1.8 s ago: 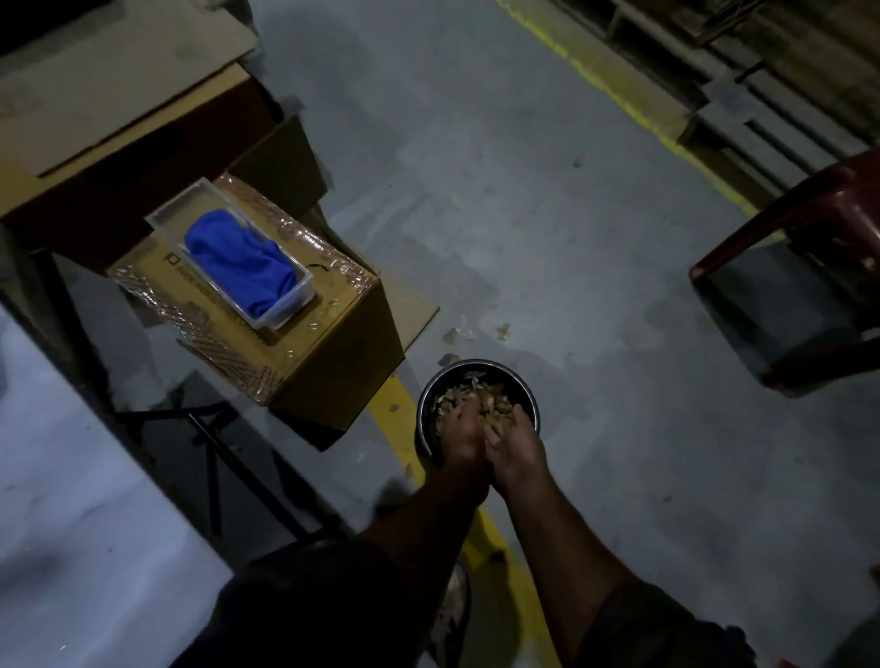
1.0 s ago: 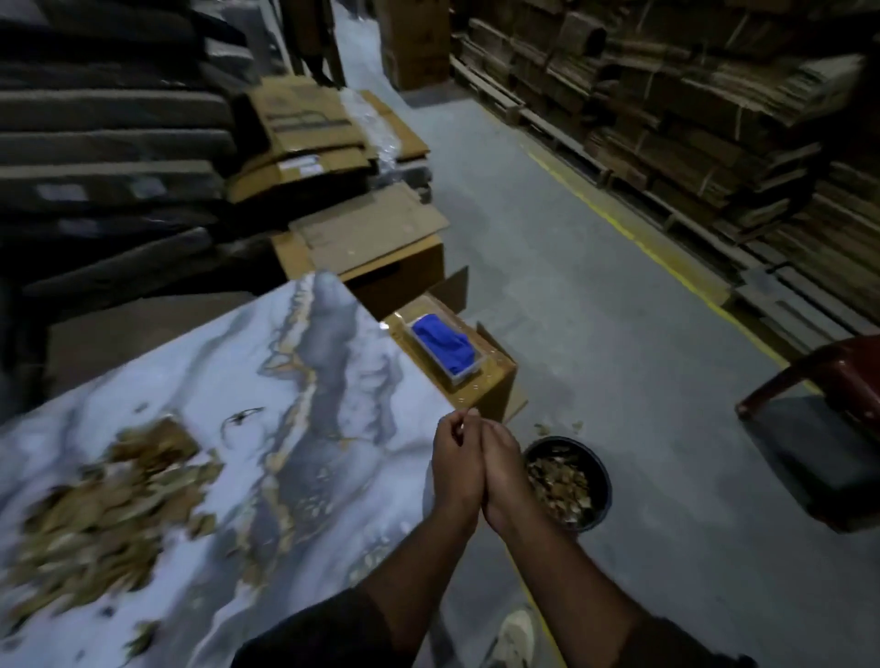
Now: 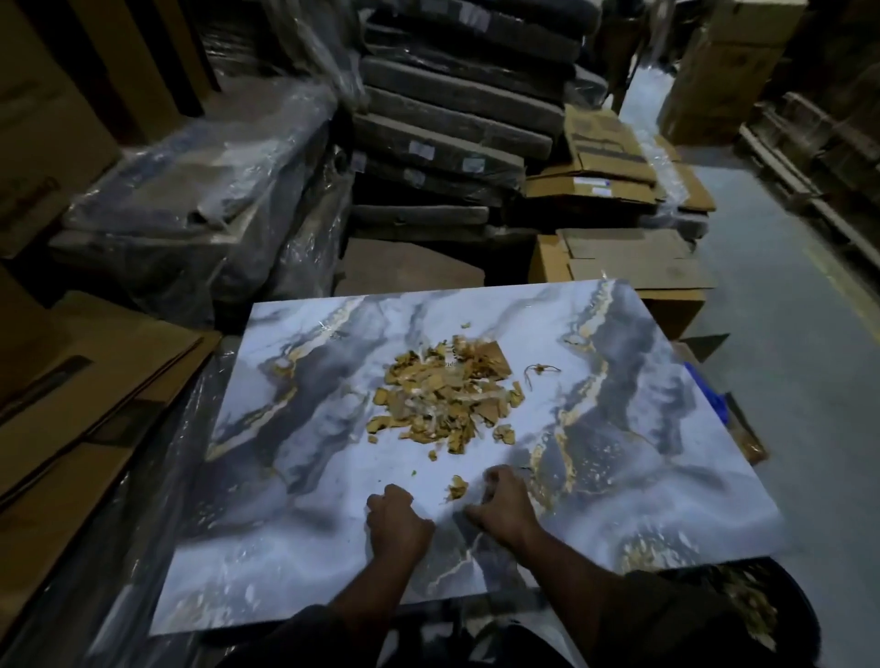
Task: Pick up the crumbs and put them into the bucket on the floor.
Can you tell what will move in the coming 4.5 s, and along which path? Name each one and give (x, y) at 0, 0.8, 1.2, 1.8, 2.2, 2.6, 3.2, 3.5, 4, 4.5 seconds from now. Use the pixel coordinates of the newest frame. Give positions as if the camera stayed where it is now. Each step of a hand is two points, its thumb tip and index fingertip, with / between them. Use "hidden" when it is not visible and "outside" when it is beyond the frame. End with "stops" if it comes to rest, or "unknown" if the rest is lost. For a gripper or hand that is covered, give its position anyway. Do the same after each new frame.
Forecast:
bunch of brown cardboard crumbs: (437, 399) (429, 396) (436, 411) (424, 417) (422, 415) (426, 382) (407, 372) (424, 387) (442, 378) (454, 355)
left hand: (430, 524)/(409, 501) (391, 399)/(361, 382) (414, 399)/(401, 399) (435, 418)/(384, 379) (425, 405)/(416, 389) (422, 381)/(422, 374) (419, 354)/(411, 362) (409, 359)/(404, 356) (429, 357)/(425, 354) (462, 350)/(456, 353)
right hand: (462, 515)/(484, 481) (441, 422)/(455, 391) (451, 406)/(473, 379) (404, 386)/(404, 372) (410, 407)/(413, 382) (428, 369)/(425, 365) (425, 363)/(421, 346) (454, 370)/(444, 364) (467, 361)/(439, 366) (456, 322)/(443, 330)

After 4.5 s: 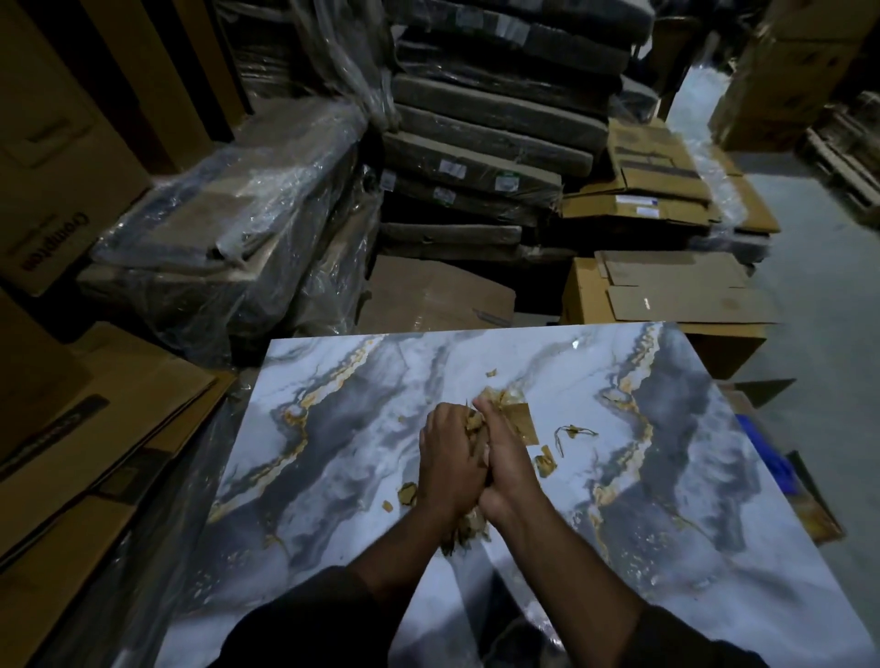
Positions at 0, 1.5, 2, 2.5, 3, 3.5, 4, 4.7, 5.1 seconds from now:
bunch of brown cardboard crumbs: (474, 427) hidden outside outside outside outside outside hidden hidden
left hand: (483, 430)/(477, 430) (725, 586)/(741, 596) outside outside outside outside outside outside (744, 581)/(738, 582)

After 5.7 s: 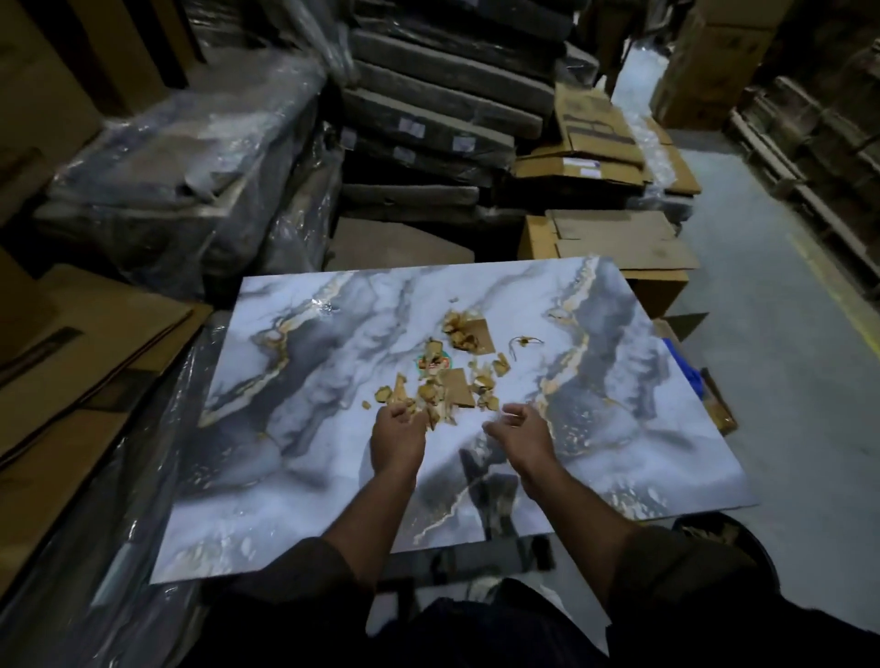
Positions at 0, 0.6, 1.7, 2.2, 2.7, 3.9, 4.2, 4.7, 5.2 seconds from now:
bunch of brown cardboard crumbs: (437, 394) (438, 393) (420, 394) (422, 378) hidden (378, 413) (365, 421) (400, 398) (472, 375)
left hand: (423, 411)/(407, 407) (434, 414)/(415, 387) (412, 373)/(421, 396) (424, 361)/(446, 357) (421, 362)/(438, 363) (366, 390)/(378, 400) (349, 396)/(368, 402) (388, 376)/(399, 380) (463, 355)/(477, 355)
right hand: (484, 424)/(500, 410) (478, 409)/(474, 389) (419, 394)/(420, 386) (419, 370)/(419, 362) (425, 364)/(419, 359) (414, 412)/(423, 389) (381, 411)/(386, 392) (443, 356)/(438, 378) (476, 349)/(469, 344)

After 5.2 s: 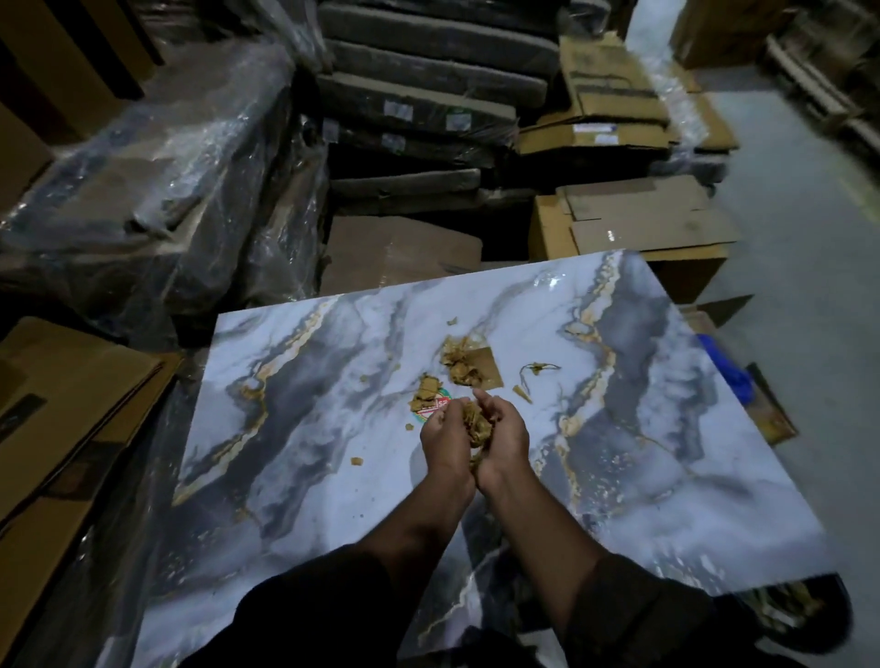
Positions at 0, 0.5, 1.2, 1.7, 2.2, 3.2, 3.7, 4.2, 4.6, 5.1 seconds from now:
bunch of brown cardboard crumbs: (476, 424) (561, 462) (790, 544) outside (840, 594) hidden hidden hidden hidden hidden
left hand: (461, 408)/(477, 408) (546, 440)/(557, 462) (809, 516)/(804, 513) outside (837, 573)/(829, 585) outside (602, 468)/(604, 461) (432, 518)/(427, 531) (430, 452)/(429, 436) (429, 424)/(407, 398)
right hand: (476, 401)/(467, 395) (579, 429)/(559, 440) unknown

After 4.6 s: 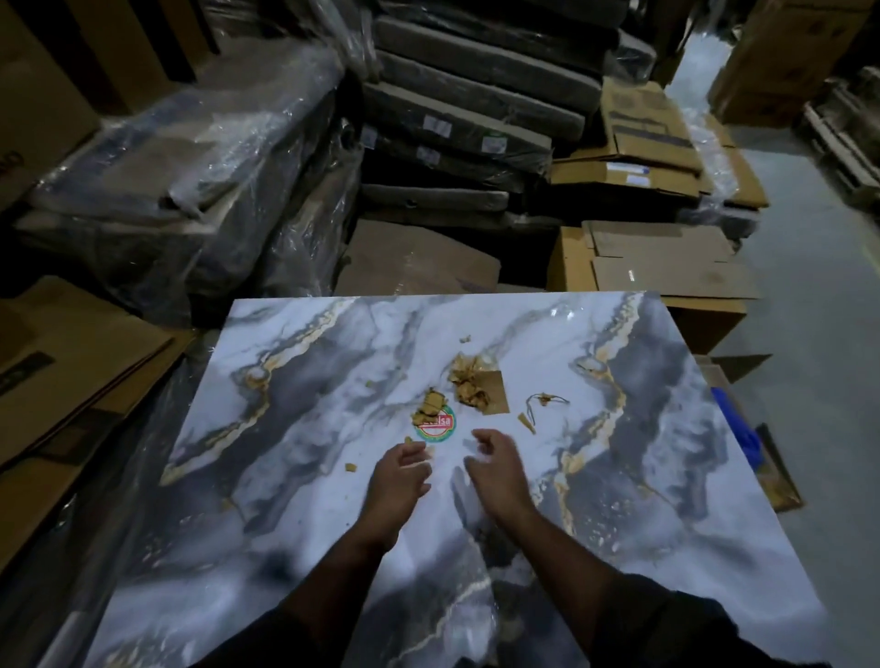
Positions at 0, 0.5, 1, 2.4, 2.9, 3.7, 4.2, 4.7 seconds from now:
bunch of brown cardboard crumbs: (476, 386) (468, 385) (459, 404) (420, 403) (432, 423) (428, 434) (375, 466) (345, 472)
left hand: (427, 470)/(428, 452) (429, 440)/(410, 411) (394, 375)/(370, 356) (420, 397)/(429, 402) (430, 421)/(453, 427) (408, 415)/(423, 429) (364, 452)/(375, 468) (335, 459)/(347, 478)
right hand: (470, 462)/(473, 437) (474, 398)/(490, 376) (462, 336)/(470, 322) (418, 402)/(419, 399) (441, 415)/(431, 420) (475, 410)/(474, 410) (430, 447)/(451, 422) (405, 468)/(419, 469)

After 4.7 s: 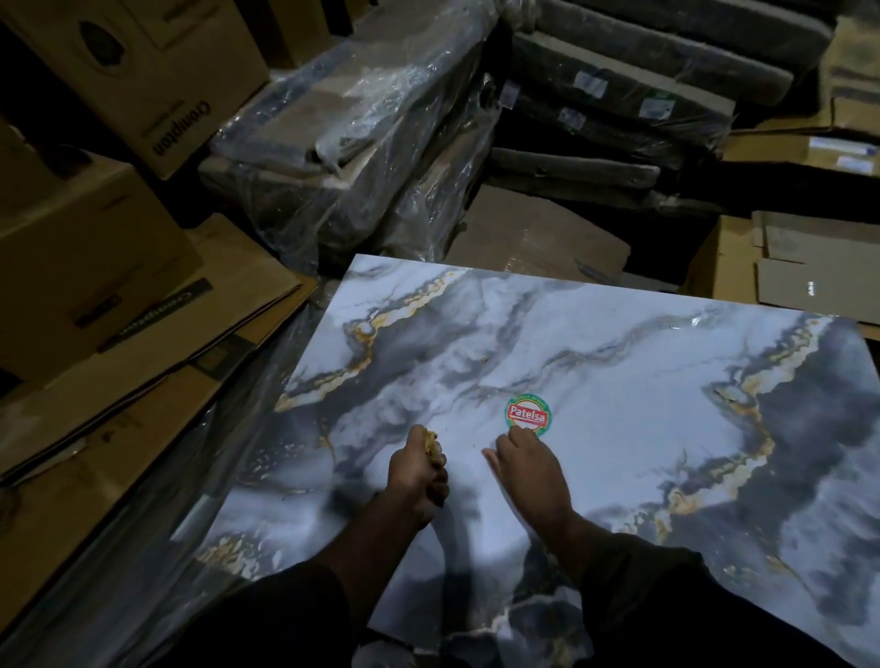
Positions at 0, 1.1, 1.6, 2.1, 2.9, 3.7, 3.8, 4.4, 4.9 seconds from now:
bunch of brown cardboard crumbs: (432, 446) hidden hidden hidden (608, 430) (472, 446) (458, 452) (390, 467) (400, 470)
right hand: (489, 456)/(504, 461) (379, 401)/(392, 433) (488, 471)/(489, 452) (484, 445)/(495, 421) (710, 408)/(709, 404) (619, 455)/(605, 451) (612, 481)/(597, 470) (473, 493)/(474, 487) (488, 451)/(484, 438)

